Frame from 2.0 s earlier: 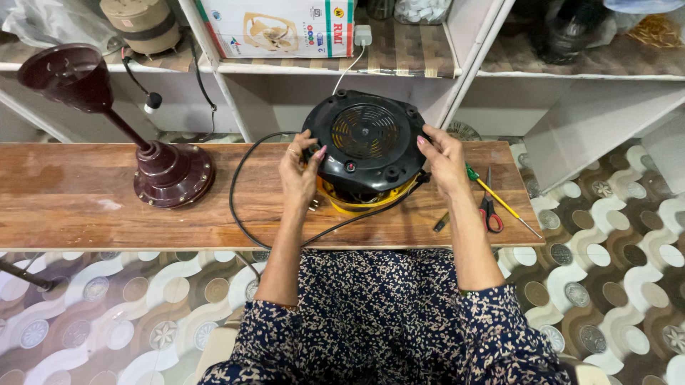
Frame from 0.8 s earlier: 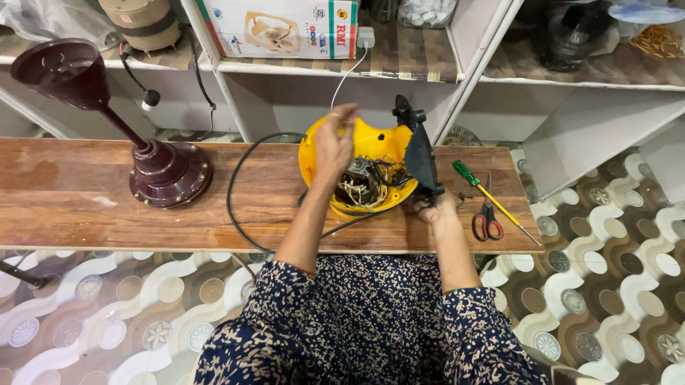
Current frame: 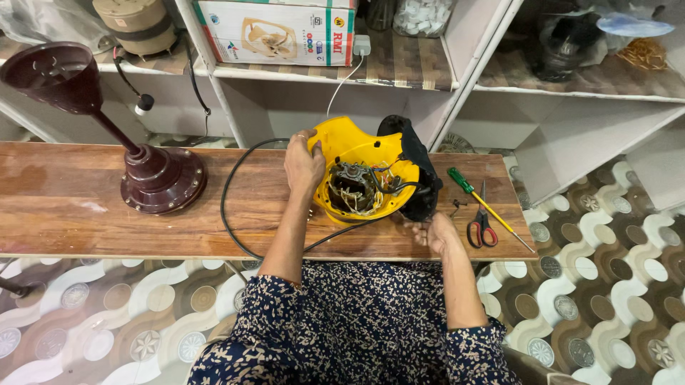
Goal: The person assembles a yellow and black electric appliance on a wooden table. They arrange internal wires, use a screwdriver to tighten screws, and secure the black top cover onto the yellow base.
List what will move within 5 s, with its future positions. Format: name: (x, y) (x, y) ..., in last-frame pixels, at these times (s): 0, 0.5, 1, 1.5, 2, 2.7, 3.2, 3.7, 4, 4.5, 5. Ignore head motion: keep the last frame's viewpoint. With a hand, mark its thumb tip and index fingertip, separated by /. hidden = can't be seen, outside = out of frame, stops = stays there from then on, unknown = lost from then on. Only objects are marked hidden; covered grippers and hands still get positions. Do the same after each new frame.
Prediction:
black round vented cover: (417, 169) (414, 170) (417, 155) (409, 144) (413, 144) (414, 148) (414, 151) (417, 169) (408, 155) stops
left hand: (316, 144)/(313, 132) (335, 151)/(322, 136) (339, 155)/(326, 140) (390, 158)/(387, 149) (394, 154)/(394, 153) (391, 159)/(395, 154) (385, 156)/(389, 148) (327, 145)/(318, 116) (330, 158)/(324, 126) (321, 157)/(324, 131) (319, 158)/(323, 131)
right hand: (426, 210)/(414, 214) (419, 167)/(438, 140) (428, 161)/(429, 140) (423, 151)/(423, 130) (421, 162)/(424, 137) (420, 166)/(423, 143) (418, 165)/(421, 146) (413, 176)/(430, 140) (378, 156)/(380, 139) (356, 169)/(353, 165) (366, 167)/(362, 168)

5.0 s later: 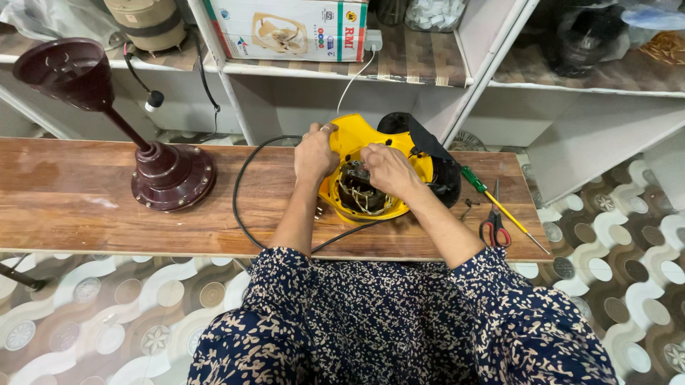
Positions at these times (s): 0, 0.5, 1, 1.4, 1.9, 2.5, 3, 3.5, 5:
green-handled screwdriver with yellow shaft: (501, 206) (501, 206) (501, 206) (501, 206) (501, 206) (501, 206) (501, 206) (504, 208) (381, 94)
left hand: (330, 154)/(334, 127) (333, 158)/(334, 128) (330, 158)/(333, 129) (333, 153)/(335, 127) (346, 162)/(347, 133) (337, 163)/(346, 138) (339, 165)/(341, 138) (336, 163)/(342, 137) (369, 157)/(369, 145)
right hand: (377, 163)/(373, 164) (367, 167)/(367, 163) (373, 171)/(367, 163) (370, 171)/(367, 164) (384, 157)/(371, 145) (371, 157)/(366, 155) (490, 137)/(489, 143) (473, 179)/(481, 176) (383, 89)/(393, 83)

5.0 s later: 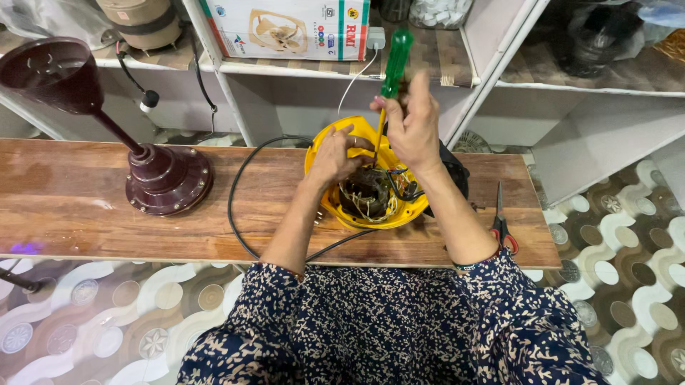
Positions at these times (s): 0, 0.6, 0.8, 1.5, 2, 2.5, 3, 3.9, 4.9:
green-handled screwdriver with yellow shaft: (386, 102) (396, 92) (397, 86) (396, 84) (396, 86) (385, 89) (403, 89) (407, 90) (401, 99)
right hand: (388, 93)/(398, 87) (387, 113)/(383, 107) (384, 108)/(382, 107) (379, 108)/(382, 110) (380, 113)/(380, 113) (373, 112)/(374, 113) (411, 5)/(408, 30) outside/(412, 35) outside/(403, 26)

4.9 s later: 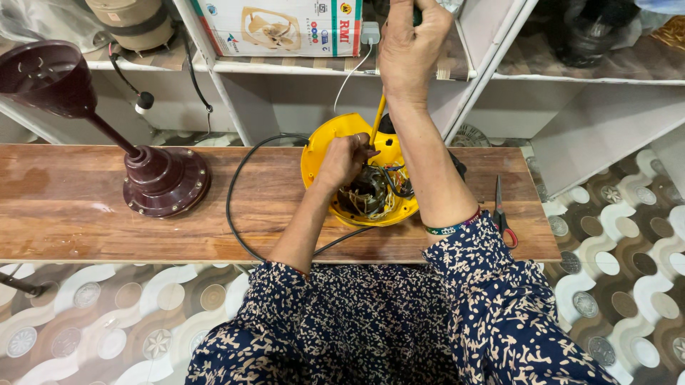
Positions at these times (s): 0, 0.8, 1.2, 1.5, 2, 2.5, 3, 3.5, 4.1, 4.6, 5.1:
green-handled screwdriver with yellow shaft: (384, 94) (383, 98) (383, 100) (383, 101) (382, 86) (389, 91) (413, 107) (410, 110) (395, 110) (395, 116) (406, 120)
left hand: (374, 151)/(360, 153) (374, 150)/(364, 151) (373, 150)/(363, 152) (373, 150)/(364, 151) (376, 152)/(366, 153) (372, 154)/(372, 153) (325, 127)/(304, 112) (323, 133)/(313, 142) stops
right hand: outside/(390, 20) outside/(398, 13) outside/(399, 23) outside/(399, 15) outside/(380, 18) outside/(398, 33) (454, 7)/(441, 50) (453, 14)/(438, 55) (443, 21)/(420, 59) (442, 25)/(420, 66) (450, 31)/(426, 73)

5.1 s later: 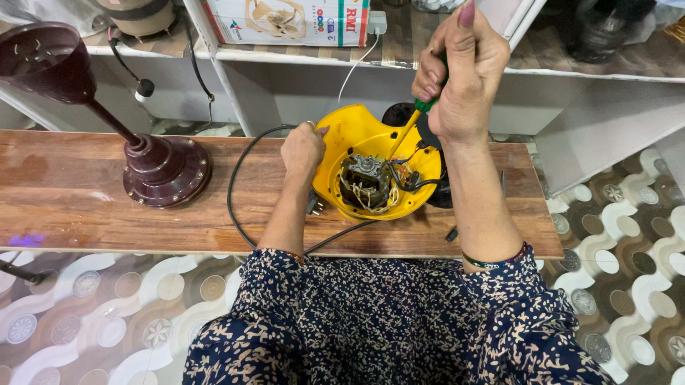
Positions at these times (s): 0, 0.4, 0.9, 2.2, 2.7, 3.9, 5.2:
green-handled screwdriver with yellow shaft: (417, 112) (423, 114) (419, 116) (433, 111) (563, 77) (466, 204) (452, 208)
left hand: (326, 127)/(318, 138) (326, 126)/(315, 134) (326, 126)/(317, 133) (326, 126)/(315, 134) (324, 126)/(314, 134) (326, 126)/(314, 135) (353, 145)/(342, 121)
right hand: (469, 18)/(440, 63) (475, 19)/(447, 64) (467, 23)/(439, 67) (516, 21)/(470, 65) (679, 67)/(679, 67) (501, 200)/(505, 201) (467, 135)/(463, 137)

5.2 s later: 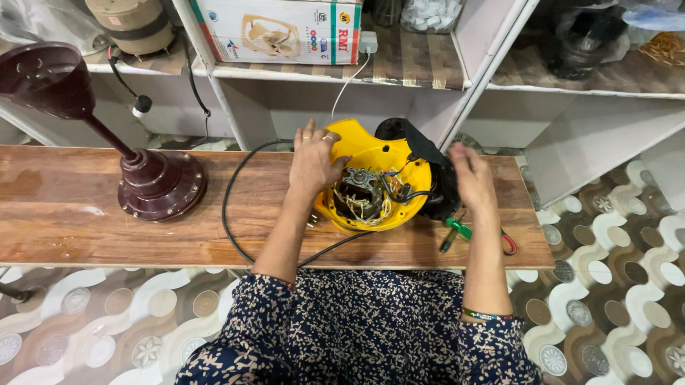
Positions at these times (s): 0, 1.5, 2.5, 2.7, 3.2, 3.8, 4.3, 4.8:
black round vented cover: (431, 160) (423, 150) (397, 151) (394, 148) (381, 148) (373, 152) (367, 157) (366, 159)
yellow appliance base with motor and wires: (370, 178) (364, 177) (363, 187) (367, 200) stops
left hand: (348, 159)/(337, 136) (349, 151)/(341, 140) (338, 149)/(338, 129) (329, 145)/(335, 132) (310, 137)/(318, 136) (313, 144)/(308, 165) (304, 159)/(304, 168) (305, 162)/(304, 179)
right hand: (457, 148)/(453, 150) (440, 175)/(430, 178) (443, 134)/(440, 132) (438, 131)/(434, 129) (425, 127)/(421, 123) (417, 126)/(420, 118) (406, 124)/(409, 114) (407, 124)/(413, 115)

